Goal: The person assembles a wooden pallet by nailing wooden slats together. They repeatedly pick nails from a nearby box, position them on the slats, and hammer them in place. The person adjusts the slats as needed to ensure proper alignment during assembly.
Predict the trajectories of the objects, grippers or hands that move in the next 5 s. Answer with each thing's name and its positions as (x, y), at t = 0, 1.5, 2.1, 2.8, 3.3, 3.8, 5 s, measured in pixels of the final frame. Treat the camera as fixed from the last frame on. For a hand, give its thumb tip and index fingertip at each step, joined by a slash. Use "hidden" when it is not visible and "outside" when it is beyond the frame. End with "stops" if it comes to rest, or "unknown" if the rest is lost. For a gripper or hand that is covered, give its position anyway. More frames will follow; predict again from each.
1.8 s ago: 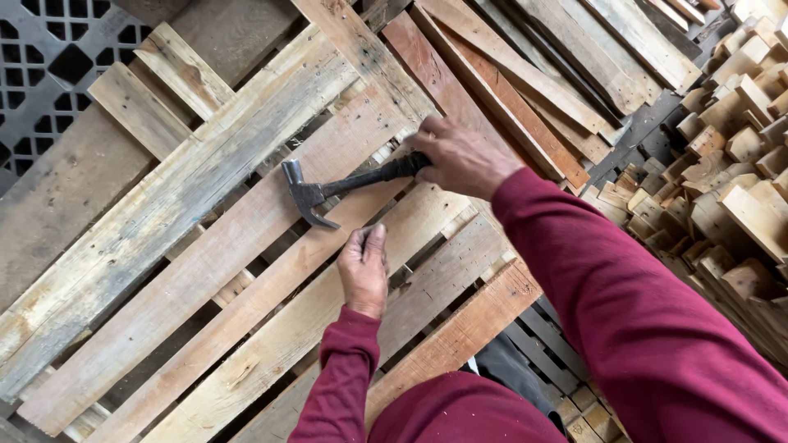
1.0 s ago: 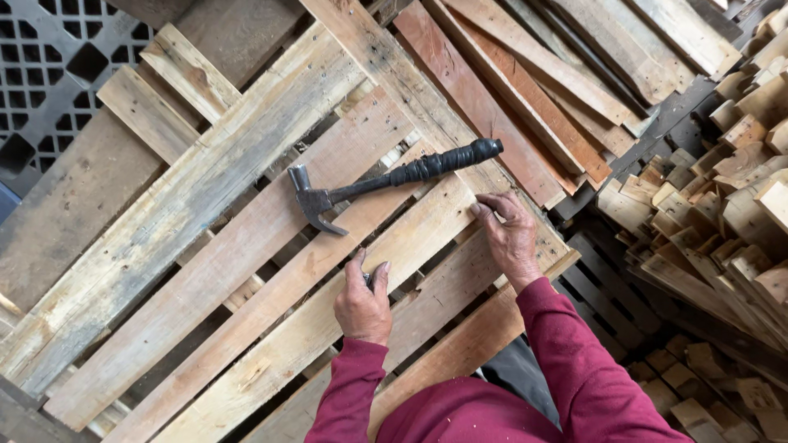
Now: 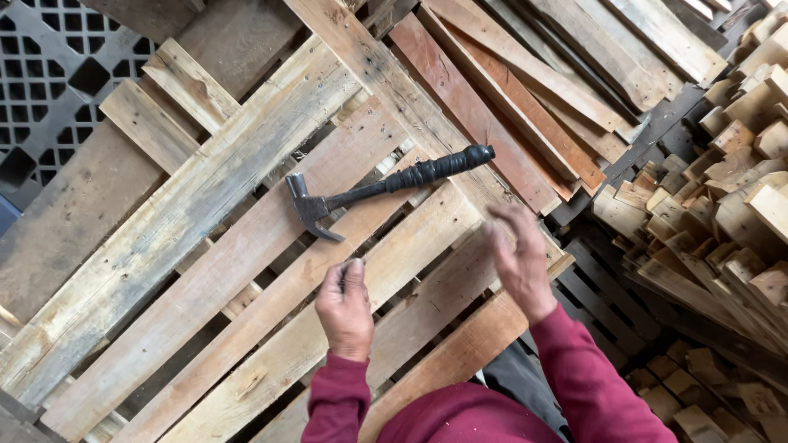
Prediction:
claw hammer with black wrapped handle: (372, 190) (375, 185) (503, 275) (538, 251) (646, 195) (688, 181) (511, 278)
handful of dark nails: (345, 273) (406, 231) (422, 194) (435, 192) (405, 180) (395, 173) (426, 239)
left hand: (360, 262)/(364, 261) (423, 223)/(420, 220) (441, 189)/(436, 186) (447, 191)/(448, 175) (406, 169)/(408, 165) (402, 172)/(397, 159) (415, 200)/(426, 204)
right hand: (479, 223)/(481, 205) (440, 197)/(436, 177) (498, 322)/(504, 319) (544, 295)/(534, 295) (594, 275)/(578, 285) (616, 280)/(600, 285) (507, 314)/(505, 318)

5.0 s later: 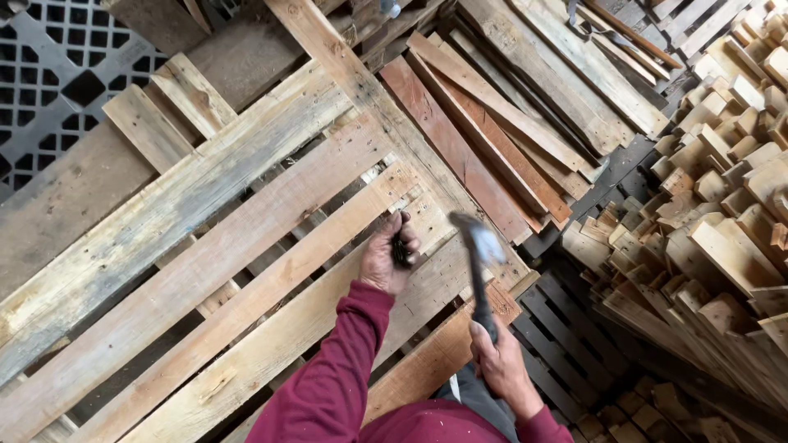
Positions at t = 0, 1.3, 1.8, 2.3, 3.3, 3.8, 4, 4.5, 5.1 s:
claw hammer with black wrapped handle: (479, 293) (673, 384) (611, 283) (480, 288) (485, 320) (495, 329) (522, 325) (657, 367) (539, 210)
handful of dark nails: (401, 250) (380, 212) (386, 207) (386, 206) (408, 258) (432, 249) (434, 252) (420, 248) hidden
left hand: (394, 213)/(404, 218) (386, 204)/(383, 195) (385, 203)/(382, 188) (393, 195)/(392, 198) (408, 240)/(415, 246) (448, 242)/(442, 239) (451, 247)/(447, 241) (430, 239)/(433, 233) (424, 324)/(383, 290)
right hand: (475, 326)/(473, 332) (579, 349)/(529, 338) (506, 318)/(508, 328) (502, 313)/(503, 328) (485, 352)/(486, 368) (495, 367)/(493, 376) (512, 369)/(506, 370) (571, 372)/(558, 360) (503, 256)/(513, 251)

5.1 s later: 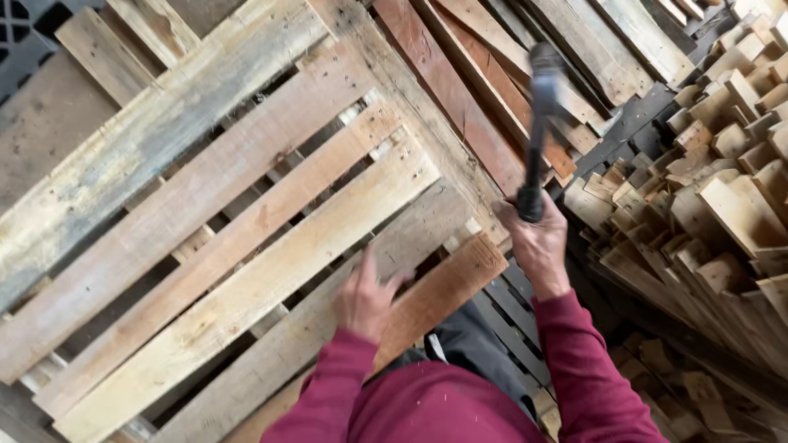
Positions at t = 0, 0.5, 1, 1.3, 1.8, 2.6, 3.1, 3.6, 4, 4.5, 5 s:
claw hammer with black wrapped handle: (536, 154) (482, 158) (476, 169) (468, 176) (528, 217) (504, 253) (485, 266) (497, 267) (485, 278) (491, 310) (502, 301)
handful of dark nails: hidden hidden hidden hidden (392, 227) (412, 210) (409, 213) (410, 211) (400, 217) (437, 211) (444, 217)
left hand: (410, 273)/(369, 238) (376, 318)/(330, 271) (375, 314)/(333, 273) (373, 314)/(330, 271) (400, 225)/(402, 230) (424, 204)/(421, 212) (416, 207)/(417, 208) (421, 201)/(419, 205) (418, 211)/(422, 207) (462, 212)/(461, 202) (464, 218)/(466, 203)
right hand: (493, 203)/(505, 199) (462, 202)/(477, 195) (469, 212)/(482, 207) (466, 216)/(480, 212) (497, 261)/(510, 259) (524, 303)/(515, 309) (504, 291)/(508, 300) (493, 288)/(495, 304) (484, 304)/(482, 317) (484, 341)/(477, 355) (503, 331)/(494, 340)

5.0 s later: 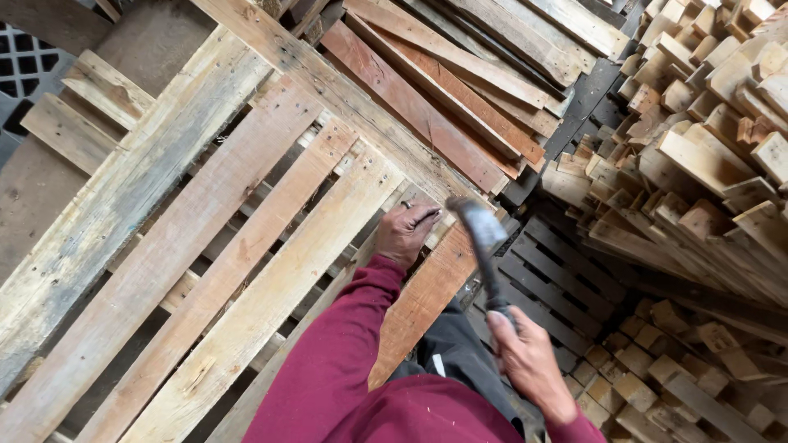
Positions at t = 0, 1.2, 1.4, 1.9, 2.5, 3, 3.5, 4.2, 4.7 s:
claw hammer with black wrapped handle: (490, 281) (703, 357) (494, 271) (516, 287) (533, 305) (536, 292) (633, 259) (592, 245) (519, 277)
handful of dark nails: (419, 214) (383, 196) (384, 194) (403, 263) (430, 234) (428, 233) (407, 235) (391, 237) (424, 268)
left hand: (437, 211)/(436, 196) (390, 192)/(386, 186) (395, 186)/(391, 187) (402, 237)/(400, 242) (447, 223)/(441, 218) (448, 225)/(442, 217) (409, 228)/(400, 219) (389, 224)/(387, 222) (415, 244)/(416, 245)
right hand: (496, 308)/(491, 321) (585, 301)/(569, 295) (492, 306)/(489, 323) (506, 331)/(502, 337) (518, 336)/(516, 340) (527, 320)/(525, 326) (559, 294)/(554, 299) (583, 294)/(566, 298) (525, 310)/(523, 323)

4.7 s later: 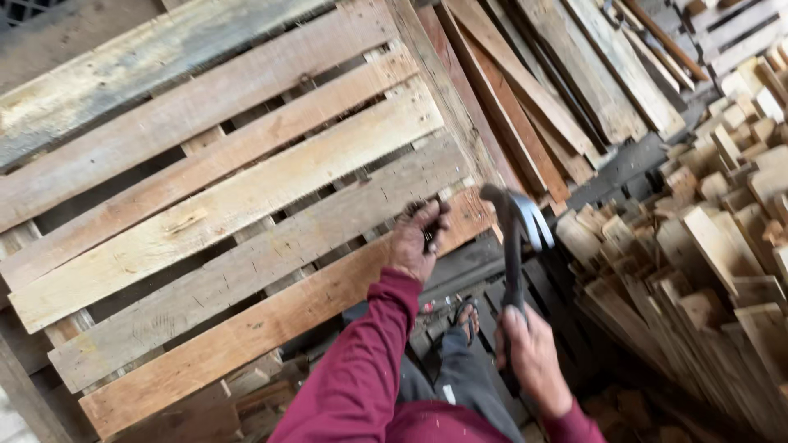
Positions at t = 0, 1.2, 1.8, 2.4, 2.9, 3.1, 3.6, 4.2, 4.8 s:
claw hammer with black wrapped handle: (513, 277) (493, 288) (562, 267) (780, 292) (762, 363) (500, 267) (369, 226) (173, 162) (196, 194)
handful of dark nails: (430, 230) (423, 214) (422, 220) (390, 216) (389, 209) (365, 214) (280, 342) (4, 234) outside
left hand: (431, 204)/(431, 206) (454, 205)/(452, 199) (441, 203)/(440, 193) (399, 202)/(397, 207) (399, 188)/(398, 197) (375, 192)/(380, 209) (264, 330)/(271, 326) (1, 217)/(24, 221) outside
right hand: (508, 309)/(501, 324) (492, 321)/(485, 335) (570, 324)/(547, 324) (724, 357)/(682, 345) (669, 373)/(613, 318) (503, 281)/(503, 294) (382, 252)/(395, 267) (179, 187)/(217, 205) (206, 215)/(237, 222)

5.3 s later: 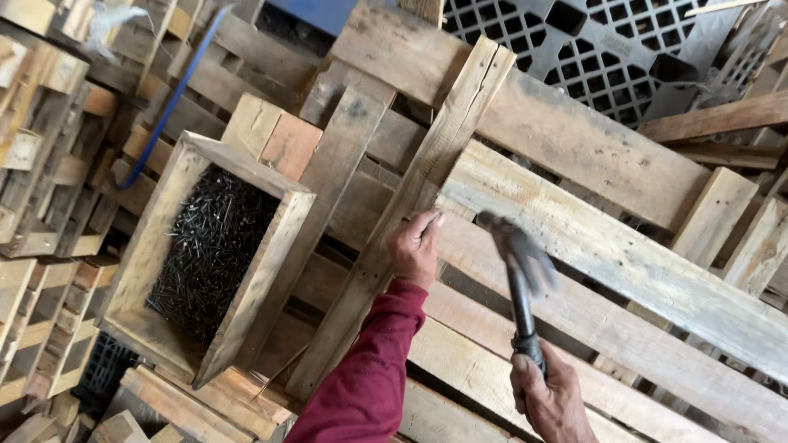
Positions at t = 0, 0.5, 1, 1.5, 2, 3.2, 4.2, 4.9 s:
claw hammer with black wrapped handle: (522, 310) (557, 295) (496, 332) (772, 424) (775, 313) (499, 330) (649, 280) (747, 411)
handful of dark nails: (421, 226) (421, 222) (398, 243) (411, 234) (398, 234) (381, 258) (406, 229) (376, 213)
left hand: (439, 216)/(438, 210) (436, 219)/(433, 206) (426, 244)/(422, 229) (433, 235)/(427, 220) (409, 223)/(400, 213) (377, 230)/(378, 238) (414, 214)/(412, 197) (378, 202)/(376, 196)
right hand: (518, 356)/(515, 363) (544, 340)/(535, 352) (499, 372)/(495, 389) (677, 341)/(631, 330) (745, 300)/(684, 306) (500, 379)/(500, 380) (577, 340)/(563, 352) (585, 313)/(557, 323)

